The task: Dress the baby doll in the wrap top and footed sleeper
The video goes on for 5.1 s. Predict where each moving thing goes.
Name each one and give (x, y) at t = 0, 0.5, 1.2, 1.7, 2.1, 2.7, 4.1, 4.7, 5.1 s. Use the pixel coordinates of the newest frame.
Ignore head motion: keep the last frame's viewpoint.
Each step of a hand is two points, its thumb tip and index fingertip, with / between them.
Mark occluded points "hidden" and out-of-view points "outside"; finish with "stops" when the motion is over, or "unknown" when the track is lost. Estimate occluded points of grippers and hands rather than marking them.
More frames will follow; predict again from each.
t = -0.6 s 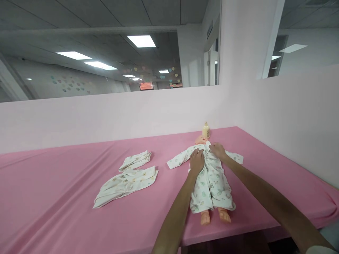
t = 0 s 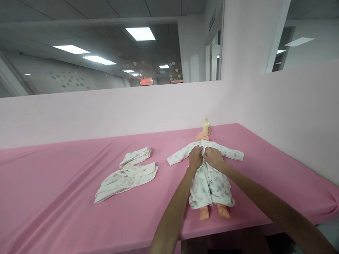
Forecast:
white baby top with green print: (205, 153) (205, 153) (207, 152) (212, 151) (218, 149) (187, 153) (189, 162) stops
baby doll: (207, 168) (207, 168) (207, 168) (207, 168) (207, 168) (207, 168) (213, 163) stops
left hand: (200, 153)/(203, 147) (200, 153)/(204, 148) (200, 152)/(203, 147) (205, 149)/(202, 148) (192, 143)/(190, 147) (172, 153)/(171, 157) (174, 158)/(177, 157) stops
right hand: (207, 154)/(206, 155) (208, 154)/(207, 155) (224, 145)/(223, 147) (232, 149)/(231, 148) (225, 151)/(227, 149) (209, 147)/(207, 150) (195, 149)/(194, 142) (186, 153)/(183, 151) (184, 150)/(183, 147)

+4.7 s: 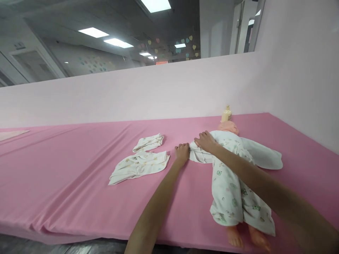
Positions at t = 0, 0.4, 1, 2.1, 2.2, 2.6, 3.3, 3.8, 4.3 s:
white baby top with green print: (201, 155) (203, 155) (196, 153) (260, 153) (261, 154) (260, 158) (263, 160) stops
baby doll: (233, 157) (234, 157) (228, 158) (220, 157) (221, 157) (218, 152) stops
left hand: (186, 148)/(188, 149) (186, 148)/(188, 148) (184, 147)/(185, 146) (242, 144)/(240, 142) (243, 144)/(242, 141) (256, 149)/(257, 147) (264, 152)/(262, 147) (263, 148)/(261, 142) (263, 145)/(258, 136)

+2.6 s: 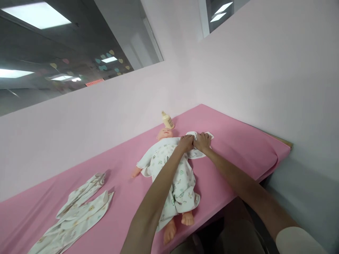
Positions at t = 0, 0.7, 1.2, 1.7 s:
left hand: (191, 143)/(193, 141) (197, 143)/(196, 139) (195, 140)/(193, 135) (194, 137)/(190, 131)
right hand: (195, 138)/(198, 138) (202, 135)/(201, 135) (203, 136)/(202, 135) (199, 136)/(200, 135)

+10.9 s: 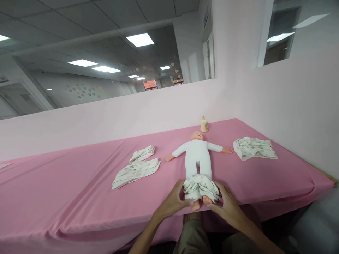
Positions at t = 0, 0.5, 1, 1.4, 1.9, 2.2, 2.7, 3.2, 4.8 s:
white baby pants with green print: (201, 188) (207, 195) (208, 203) (209, 213) (202, 192) (193, 153) (202, 150) (203, 158) (212, 180)
left hand: (194, 201)/(192, 184) (200, 208)/(197, 199) (203, 215)/(199, 208) (202, 208)/(198, 204) (175, 180)/(172, 175) (162, 130)/(160, 132) (168, 115)/(158, 127) (201, 111)/(194, 121) (207, 133)/(210, 129)
right hand: (210, 202)/(210, 182) (212, 200)/(211, 191) (214, 203)/(212, 199) (221, 203)/(219, 202) (234, 194)/(219, 177) (231, 163)/(214, 139) (224, 112)/(228, 114) (205, 118)/(205, 112) (206, 141)/(204, 125)

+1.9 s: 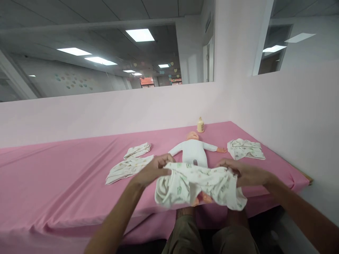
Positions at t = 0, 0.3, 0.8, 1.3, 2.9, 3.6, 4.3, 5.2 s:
white baby pants with green print: (199, 183) (192, 149) (201, 147) (202, 153) (211, 172) (227, 174) (207, 197) (224, 182)
left hand: (175, 173)/(172, 169) (166, 126)/(163, 128) (172, 112)/(161, 123) (204, 111)/(197, 120) (208, 130)/(211, 127) (226, 199)/(225, 174) (206, 181)/(205, 177) (197, 173)/(200, 168)
right hand: (227, 186)/(215, 172) (226, 159)/(211, 137) (222, 113)/(225, 116) (206, 117)/(206, 112) (206, 137)/(204, 124) (224, 119)/(224, 106) (223, 179)/(204, 166) (225, 172)/(223, 176)

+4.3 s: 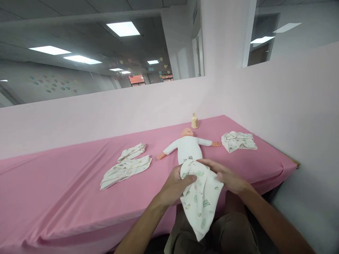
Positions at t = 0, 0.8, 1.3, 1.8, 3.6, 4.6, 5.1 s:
white baby top with green print: (238, 141) (238, 141) (238, 141) (228, 139) (233, 141) stops
white baby pants with green print: (200, 192) (218, 176) (219, 125) (222, 130) stops
white wrap top with yellow print: (126, 170) (126, 170) (126, 170) (126, 170) (165, 173) (171, 166) (162, 167)
left hand: (199, 177)/(198, 173) (190, 170)/(194, 165) (174, 171)/(178, 170) (174, 173)/(178, 172) (148, 145)/(148, 151) unknown
right hand: (215, 173)/(197, 162) (219, 166)/(217, 170) (220, 123)/(221, 122) (223, 139)/(224, 136) (176, 162)/(174, 159) (186, 151)/(180, 146) (185, 150)/(190, 150)

